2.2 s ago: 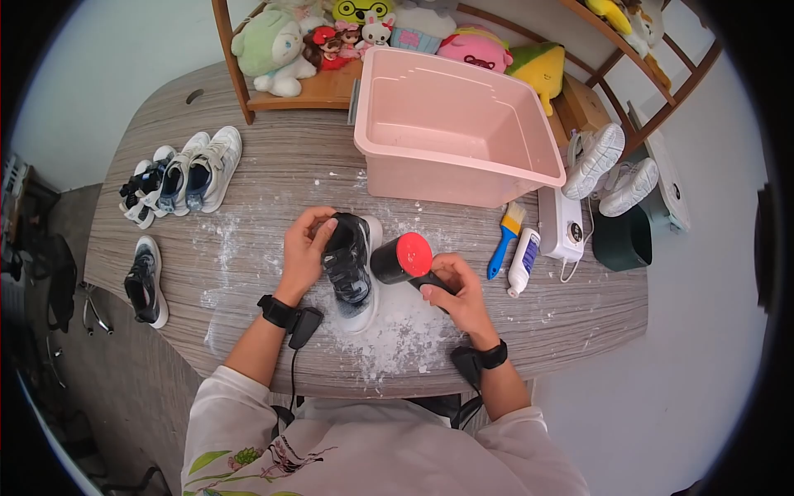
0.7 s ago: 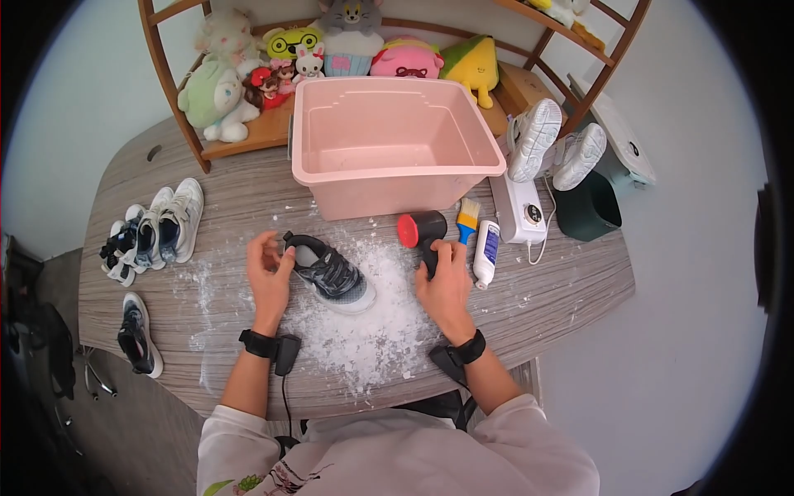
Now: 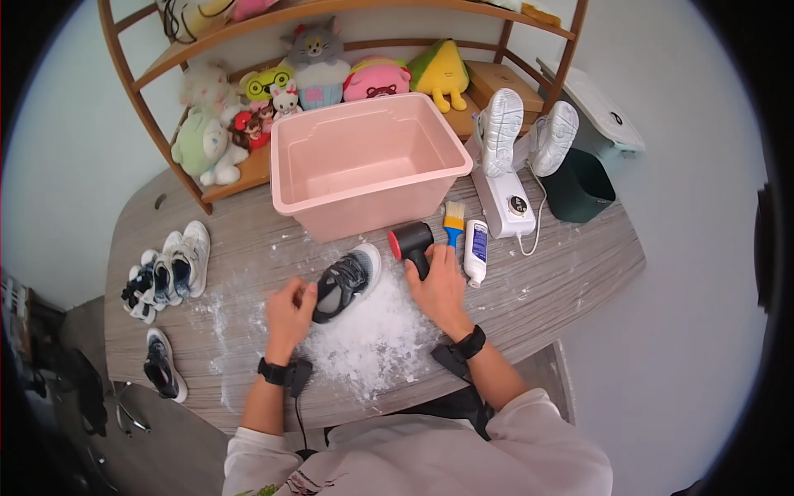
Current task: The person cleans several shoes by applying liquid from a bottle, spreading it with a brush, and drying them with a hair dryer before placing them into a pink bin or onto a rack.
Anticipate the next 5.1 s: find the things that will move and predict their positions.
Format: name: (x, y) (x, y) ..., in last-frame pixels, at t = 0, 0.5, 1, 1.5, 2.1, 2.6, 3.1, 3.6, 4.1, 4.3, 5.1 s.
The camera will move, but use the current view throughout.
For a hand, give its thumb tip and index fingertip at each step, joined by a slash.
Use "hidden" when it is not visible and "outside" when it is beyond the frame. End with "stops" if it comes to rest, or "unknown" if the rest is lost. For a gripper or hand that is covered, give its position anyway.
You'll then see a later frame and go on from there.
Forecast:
black sneaker with white sole: (345, 281) (373, 284) (374, 291) stops
white sneaker with green tab: (500, 131) (500, 131) (500, 131) (500, 130) (508, 126) (516, 122) (504, 115) (508, 119) (509, 128) (490, 129) (339, 145)
white sneaker with green tab: (553, 139) (553, 139) (553, 139) (555, 137) (554, 136) (564, 131) (541, 113) (542, 123) (547, 131) (528, 123) (375, 125)
left hand: (314, 286)/(305, 296) (361, 296)/(346, 306) (426, 184)/(406, 194) (506, 131)/(483, 111) (520, 127)/(503, 112) (524, 125)/(508, 104) (506, 107)/(497, 98) (507, 109)/(501, 99) (506, 111)/(505, 103) (484, 110)/(480, 106) (313, 215)/(269, 163)
right hand: (411, 265)/(430, 253) (471, 219)/(491, 205) (558, 157)/(577, 154) (543, 164)/(562, 163) (541, 165)/(559, 165) (549, 160)/(570, 161) (543, 154)/(569, 139) (572, 158)/(556, 137) (580, 167)/(543, 135) (574, 168)/(534, 137) (338, 119)/(377, 134)

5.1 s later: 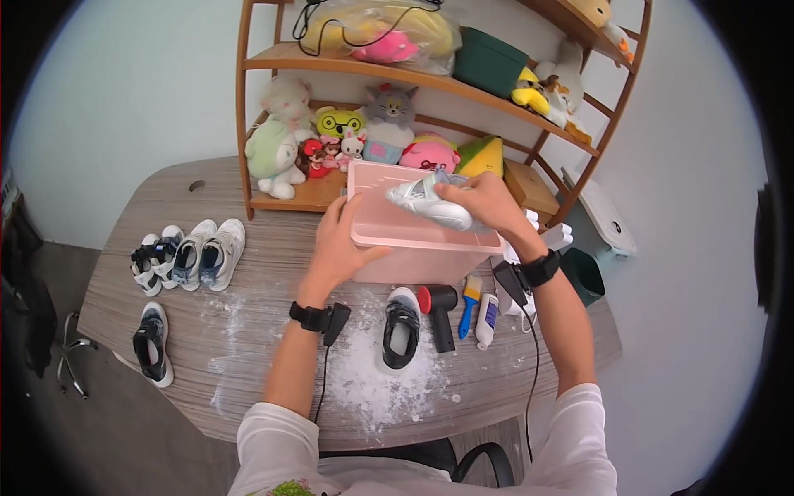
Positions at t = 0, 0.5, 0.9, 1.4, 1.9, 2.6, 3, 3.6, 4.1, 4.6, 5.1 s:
black sneaker with white sole: (401, 329) (401, 329) (401, 329) (401, 329) (401, 329) (401, 329) (387, 328) (415, 319) (557, 261) (548, 207) (541, 201)
black sneaker with white sole: (153, 343) (153, 343) (153, 343) (153, 343) (153, 343) (153, 343) (152, 340) (310, 337) (385, 306) (376, 303) (377, 303)
white sneaker with green tab: (428, 202) (383, 234) (384, 230) stops
white sneaker with green tab: (457, 196) (421, 235) (418, 233) stops
left hand: (384, 252)/(360, 195) (392, 253)/(359, 190) (391, 253)/(358, 192) (390, 252)/(358, 193) (387, 237)/(373, 208) (226, 321)/(215, 307) (162, 357)/(131, 345) (314, 371)/(286, 333) (382, 327)/(368, 301) (361, 311)/(349, 295) (364, 313)/(351, 300)
right hand: (442, 183)/(457, 204) (371, 222)/(392, 226) (369, 208)/(391, 220) (370, 209)/(396, 210) (426, 224)/(444, 206) (410, 342)/(430, 309) (396, 343)/(416, 326) (432, 332)/(425, 305) (563, 282)/(569, 258) (534, 216)/(570, 200) (530, 213)/(552, 195)

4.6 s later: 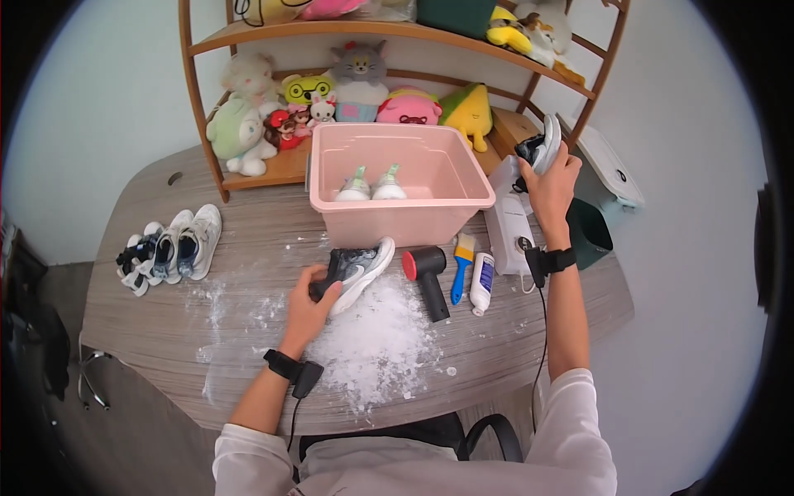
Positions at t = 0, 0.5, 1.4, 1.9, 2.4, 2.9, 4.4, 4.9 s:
black sneaker with white sole: (538, 151) (530, 145) (522, 169) stops
blue-handled brush: (462, 265) (462, 265) (462, 265) (461, 259) (461, 265) (442, 263) (428, 279) (408, 305)
left hand: (336, 284)/(323, 267) (339, 285)/(327, 272) (328, 281)/(320, 293) (345, 304)/(323, 310) (341, 304)/(324, 304) (345, 308)/(331, 305) (351, 311)/(341, 306) (349, 311)/(337, 307)
right hand: (523, 163)/(563, 143) (519, 160)/(542, 138) (492, 253)/(503, 239) (456, 275)/(465, 259) (466, 274)/(456, 262) (458, 268)/(446, 258) (433, 290)/(434, 280) (411, 315)/(412, 307)

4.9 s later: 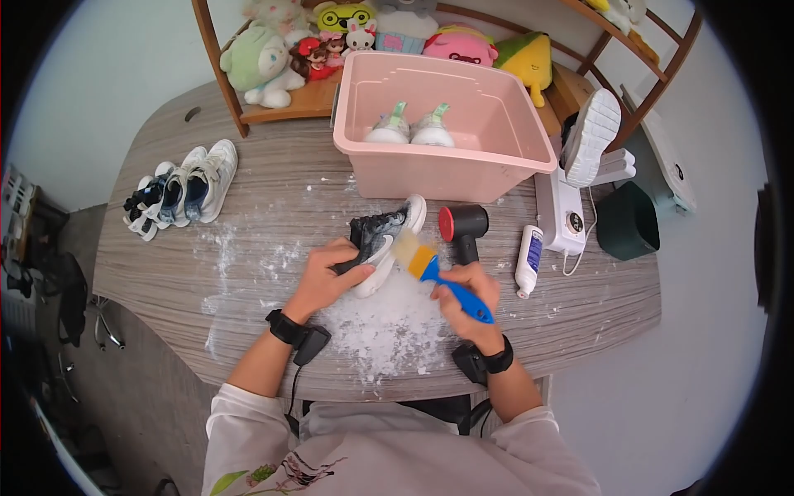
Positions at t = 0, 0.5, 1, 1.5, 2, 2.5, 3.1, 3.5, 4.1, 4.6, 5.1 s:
black sneaker with white sole: (385, 241) (386, 239) (386, 238) (387, 238) (386, 242) (385, 244) (367, 235) (361, 225) (362, 234) (366, 241) (371, 256)
blue-handled brush: (439, 274) (420, 307) (411, 317) (413, 309) (436, 292) (476, 251) (466, 249) (467, 245) (466, 256) (465, 256) (465, 268)
left hand: (371, 272)/(357, 265) (372, 270)/(359, 264) (370, 270)/(358, 265) (372, 270)/(359, 265) (373, 270)/(360, 266) (370, 269)/(360, 262) (340, 269)/(344, 258) (335, 260)/(341, 247) (333, 258)/(337, 244) (332, 252)/(337, 243) (331, 248)/(344, 239)
right hand: (441, 288)/(444, 278) (426, 309)/(426, 302) (412, 323)/(416, 315) (411, 314)/(415, 304) (439, 293)/(442, 291) (487, 255)/(485, 252) (475, 249)/(474, 247) (475, 246)/(471, 238) (478, 244)/(470, 248) (483, 240)/(472, 250) (483, 242)/(468, 256)

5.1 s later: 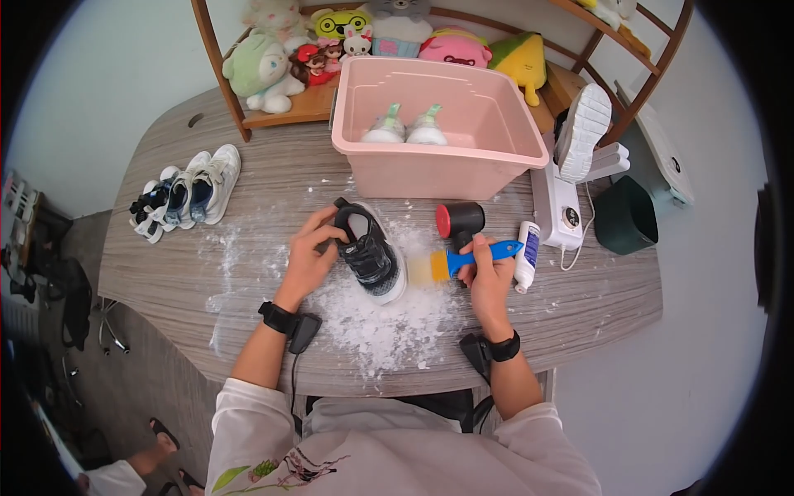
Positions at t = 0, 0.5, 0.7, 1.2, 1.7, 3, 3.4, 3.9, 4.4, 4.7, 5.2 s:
black sneaker with white sole: (370, 253) (368, 262) (367, 270) (366, 298) (365, 295) (355, 262) (351, 253) (361, 246) (387, 248) (391, 242) (391, 242)
blue-handled brush: (460, 262) (446, 255) (453, 259) (446, 255) (460, 265) (435, 282) (427, 293) (519, 245) (507, 251) (503, 255) (503, 256)
left hand: (331, 246)/(344, 236) (331, 248)/(346, 243) (335, 251)/(350, 247) (347, 266)/(359, 267) (350, 266)/(359, 268) (328, 238)/(337, 239) (317, 234)/(328, 231) (330, 248)/(333, 237) (360, 262)/(351, 228) (365, 264)/(349, 215) (371, 268)/(362, 229)
right hand: (477, 236)/(464, 250) (466, 236)/(452, 251) (466, 240)/(455, 251) (464, 241)/(448, 244) (485, 237)/(463, 251) (452, 248)/(437, 266) (441, 257)/(430, 278) (525, 256)/(521, 245) (497, 277)/(504, 253) (492, 287)/(506, 258) (494, 293)/(505, 273)

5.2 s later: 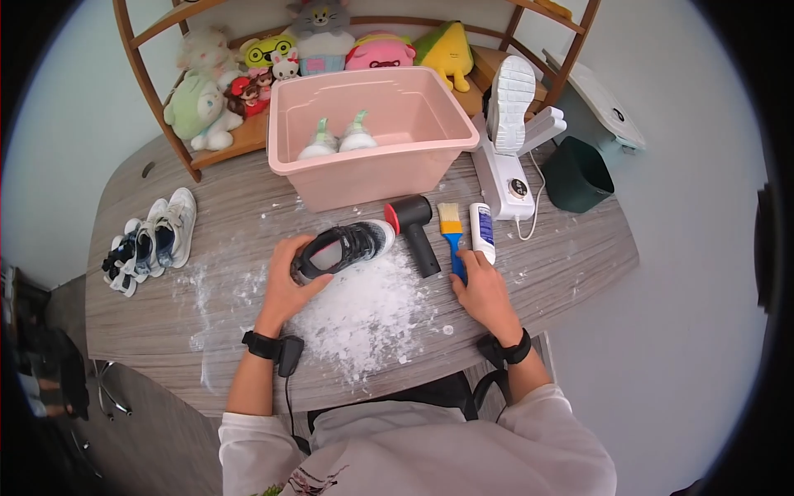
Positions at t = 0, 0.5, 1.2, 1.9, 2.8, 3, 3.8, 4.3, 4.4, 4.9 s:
black sneaker with white sole: (344, 248) (343, 251) (323, 262) (322, 262) (321, 254) stops
white bottle with blue label: (483, 232) (484, 235) (426, 207) (401, 216) (405, 216) (398, 218) (360, 246) (357, 255) (353, 263) (350, 267)
left hand: (330, 277)/(314, 241) (327, 281)/(315, 238) (308, 291)/(298, 249) (308, 291)/(300, 249) (305, 282)/(293, 251) (302, 283)/(293, 264) (307, 286)/(292, 274) stops
right hand: (455, 275)/(461, 254) (470, 231)/(495, 230) (446, 218)/(440, 196) (416, 230)/(421, 217) (407, 245)/(424, 213) (401, 248)/(423, 214) (367, 285)/(380, 253) (371, 292)/(371, 265) (368, 298)/(365, 274) (357, 308)/(368, 269)

